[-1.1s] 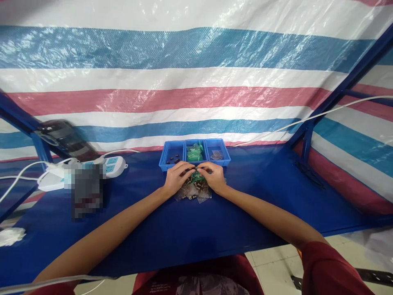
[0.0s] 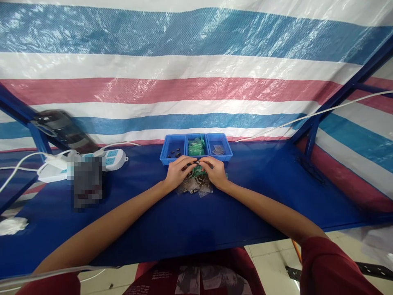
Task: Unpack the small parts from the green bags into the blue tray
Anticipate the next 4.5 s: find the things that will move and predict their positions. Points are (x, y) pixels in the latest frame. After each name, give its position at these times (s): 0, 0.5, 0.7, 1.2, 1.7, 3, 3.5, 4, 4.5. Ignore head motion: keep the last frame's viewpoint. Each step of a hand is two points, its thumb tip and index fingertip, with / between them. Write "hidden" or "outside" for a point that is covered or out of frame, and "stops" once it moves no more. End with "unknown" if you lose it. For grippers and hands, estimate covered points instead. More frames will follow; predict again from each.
left hand: (195, 166)/(197, 160) (195, 166)/(195, 162) (195, 166)/(195, 161) (193, 165)/(195, 161) (190, 163)/(196, 158) (193, 165)/(195, 159) (190, 164)/(195, 160) (185, 163)/(190, 155) (190, 164)/(192, 160)

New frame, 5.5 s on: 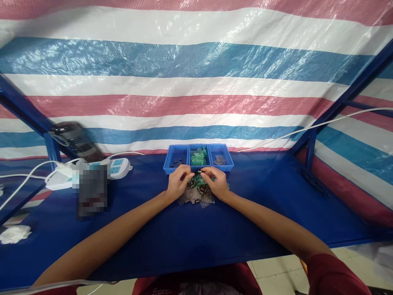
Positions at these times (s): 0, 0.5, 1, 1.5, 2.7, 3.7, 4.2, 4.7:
left hand: (193, 174)/(190, 177) (190, 173)/(190, 174) (191, 173)/(192, 172) (192, 173)/(194, 172) (194, 175)/(195, 173) (193, 174)/(194, 172) (194, 174)/(194, 172) (198, 177)/(198, 172)

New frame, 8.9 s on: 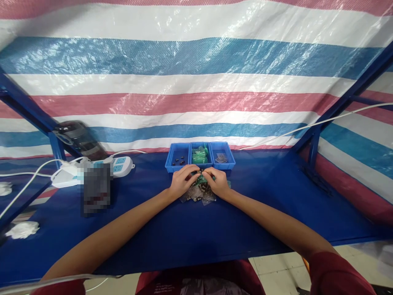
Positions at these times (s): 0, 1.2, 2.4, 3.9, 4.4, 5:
left hand: (198, 175)/(200, 170) (177, 153)/(178, 145) (180, 167)/(183, 167) (190, 174)/(190, 173) stops

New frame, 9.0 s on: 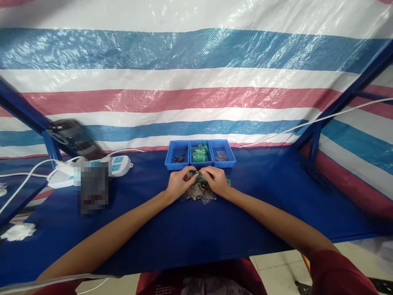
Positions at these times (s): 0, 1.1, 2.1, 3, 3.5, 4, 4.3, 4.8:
left hand: (197, 174)/(195, 170) (196, 174)/(198, 169) (196, 175)/(198, 169) (195, 173)/(197, 169) (197, 174)/(199, 169) (195, 174)/(195, 176) (196, 175)/(191, 181) (196, 176)/(187, 185)

